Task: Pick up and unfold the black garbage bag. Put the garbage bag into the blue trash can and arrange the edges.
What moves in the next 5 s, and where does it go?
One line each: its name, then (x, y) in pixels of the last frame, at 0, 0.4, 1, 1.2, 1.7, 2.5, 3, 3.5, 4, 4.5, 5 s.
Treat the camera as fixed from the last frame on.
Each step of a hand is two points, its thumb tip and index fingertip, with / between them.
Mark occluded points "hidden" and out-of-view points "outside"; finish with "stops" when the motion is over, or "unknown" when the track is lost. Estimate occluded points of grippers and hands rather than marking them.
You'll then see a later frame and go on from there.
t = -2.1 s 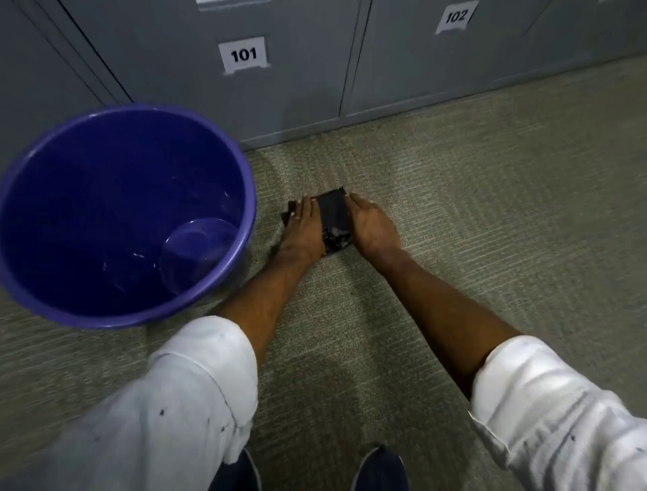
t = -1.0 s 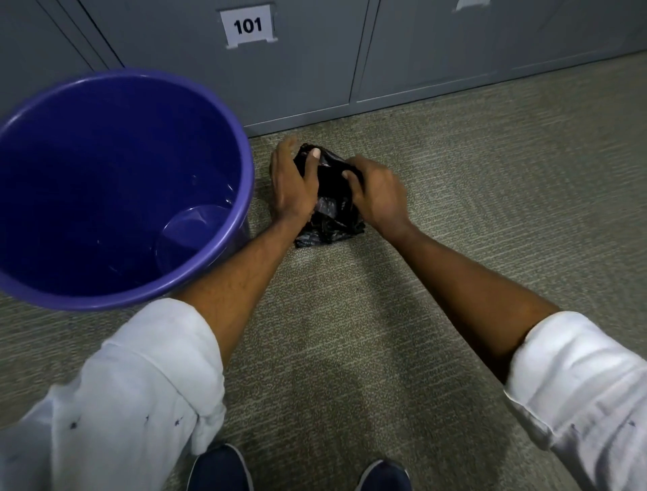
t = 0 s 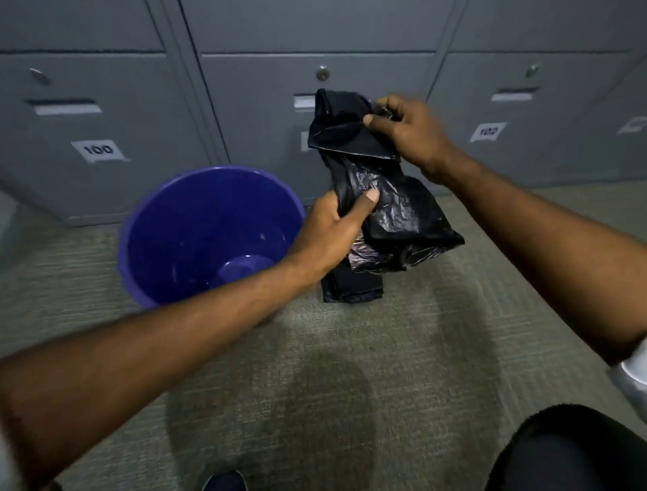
black garbage bag: (376, 192) (255, 211) (189, 210) (201, 186) (174, 202) (160, 222) (236, 215) (247, 234) (221, 263) (226, 251) (226, 248)
left hand: (374, 188)/(377, 196) (229, 160)/(242, 180) (127, 152)/(188, 204) (181, 196)/(109, 173) (174, 183)/(159, 157) (46, 184)/(6, 169) (155, 286)/(91, 152) (157, 330)/(132, 214) (155, 361)/(105, 235) (138, 317)/(101, 209) (146, 226)/(147, 226)
right hand: (366, 120)/(363, 118) (279, 113)/(291, 145) (217, 148)/(218, 139) (203, 118)/(223, 114) (183, 148)/(189, 115) (307, 207)/(302, 212) (328, 218)/(319, 140) (333, 246)/(326, 149) (332, 283)/(301, 213) (319, 272)/(303, 193) (300, 200)/(293, 197)

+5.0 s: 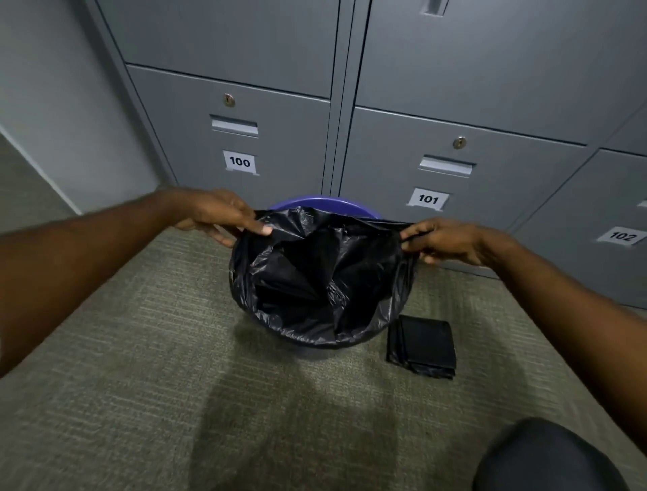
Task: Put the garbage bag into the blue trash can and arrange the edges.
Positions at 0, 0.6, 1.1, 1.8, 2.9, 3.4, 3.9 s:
black garbage bag: (323, 275) (321, 274) (323, 279) (323, 304) (315, 277) (323, 274) (321, 272)
left hand: (269, 236)/(264, 235) (275, 197)/(262, 220) (275, 214)/(278, 212) (275, 221)/(281, 214) (238, 234)/(229, 235) (221, 255)/(229, 265) (224, 276)/(221, 281)
right hand: (406, 251)/(398, 246) (379, 205)/(380, 218) (380, 209)/(377, 223) (372, 236)/(374, 245) (369, 228)/(381, 225) (382, 231)/(391, 242) (381, 227)/(385, 244)

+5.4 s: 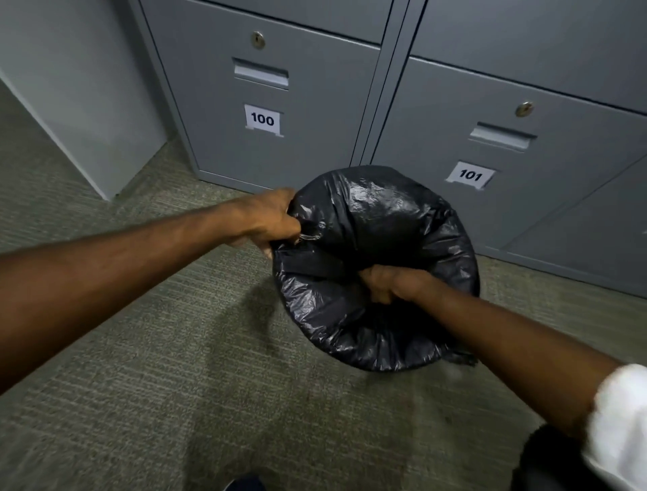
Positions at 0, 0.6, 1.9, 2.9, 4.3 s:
black garbage bag: (374, 265) (370, 263) (365, 259) (357, 246) (100, 133)
blue plastic trash can: (374, 269) (374, 269) (374, 269) (416, 307) (74, 130)
left hand: (296, 237)/(306, 211) (291, 242)/(301, 214) (284, 228)/(276, 238) (259, 236)/(267, 227) (4, 130)/(18, 118)
right hand: (370, 291)/(371, 302) (376, 193)/(386, 179) (458, 268)/(454, 259) (441, 257)/(441, 254) (176, 146)/(182, 139)

